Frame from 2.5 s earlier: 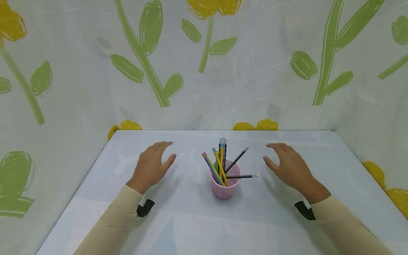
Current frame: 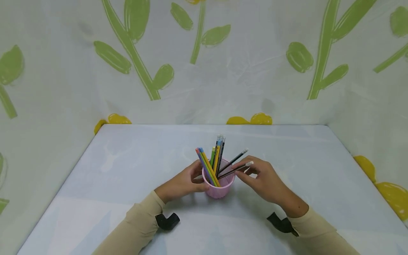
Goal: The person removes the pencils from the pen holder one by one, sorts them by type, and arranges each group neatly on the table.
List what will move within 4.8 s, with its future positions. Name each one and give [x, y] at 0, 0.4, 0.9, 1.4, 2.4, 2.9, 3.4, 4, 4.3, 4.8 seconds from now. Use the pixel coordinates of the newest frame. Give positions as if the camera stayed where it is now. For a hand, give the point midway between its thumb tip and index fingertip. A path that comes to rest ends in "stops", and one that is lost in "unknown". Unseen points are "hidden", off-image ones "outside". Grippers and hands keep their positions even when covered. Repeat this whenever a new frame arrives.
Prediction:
black striped pencil: [234, 171] [236, 168] [245, 161] [262, 157] [253, 167] [250, 178] [250, 182] [252, 185] stops
right hand: [233, 173] [236, 168] [246, 157] [265, 146] [252, 148] [248, 161] [246, 167] [244, 173] stops

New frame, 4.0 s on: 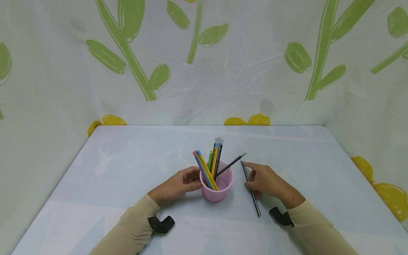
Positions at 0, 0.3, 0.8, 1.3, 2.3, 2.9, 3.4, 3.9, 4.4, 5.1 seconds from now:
black striped pencil: [229, 165] [229, 165] [229, 165] [230, 165] [232, 170] [241, 161] [266, 153] [262, 157] [252, 168] [251, 179]
right hand: [243, 175] [243, 176] [242, 175] [236, 165] [232, 173] [244, 159] [270, 145] [263, 140] [249, 151] [246, 163]

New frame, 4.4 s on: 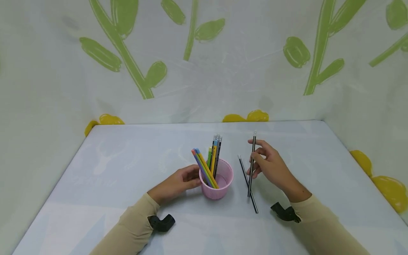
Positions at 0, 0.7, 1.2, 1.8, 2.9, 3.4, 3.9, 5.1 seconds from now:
black striped pencil: [252, 165] [251, 176] [251, 182] [250, 182] [248, 183] stops
right hand: [248, 148] [245, 160] [243, 166] [241, 168] [242, 168] [241, 165] [237, 158] [218, 146]

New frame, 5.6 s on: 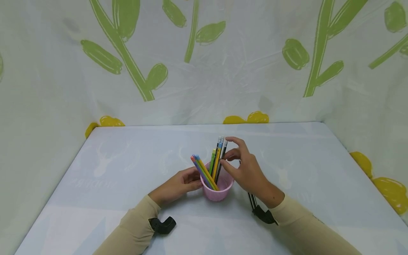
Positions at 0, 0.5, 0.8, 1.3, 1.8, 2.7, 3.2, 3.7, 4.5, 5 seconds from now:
black striped pencil: [221, 161] [231, 162] [243, 157] [255, 156] [254, 161] [253, 173] [254, 177] [254, 181] stops
right hand: [223, 151] [238, 148] [254, 140] [269, 133] [258, 133] [246, 147] [245, 153] [245, 158] [244, 162] [244, 162]

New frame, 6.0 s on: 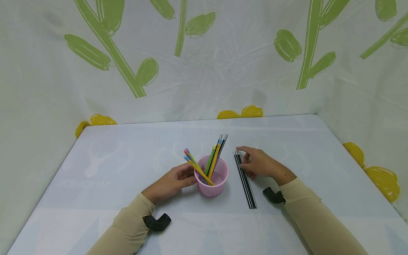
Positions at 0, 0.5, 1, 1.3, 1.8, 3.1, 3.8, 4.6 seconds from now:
right hand: [237, 158] [236, 156] [231, 148] [229, 144] [225, 143] [226, 149] [225, 149] [234, 141]

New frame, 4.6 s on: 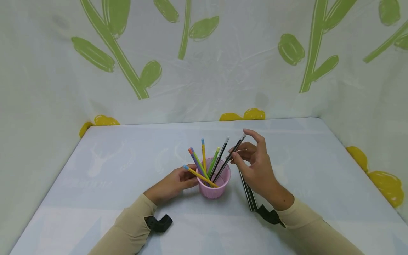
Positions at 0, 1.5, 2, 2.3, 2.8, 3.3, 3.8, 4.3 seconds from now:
black striped pencil: [229, 158] [252, 158] [246, 166] [247, 169] [252, 174] [253, 179] stops
right hand: [237, 143] [260, 133] [242, 139] [240, 142] [242, 150] [244, 156] [241, 158] [241, 158]

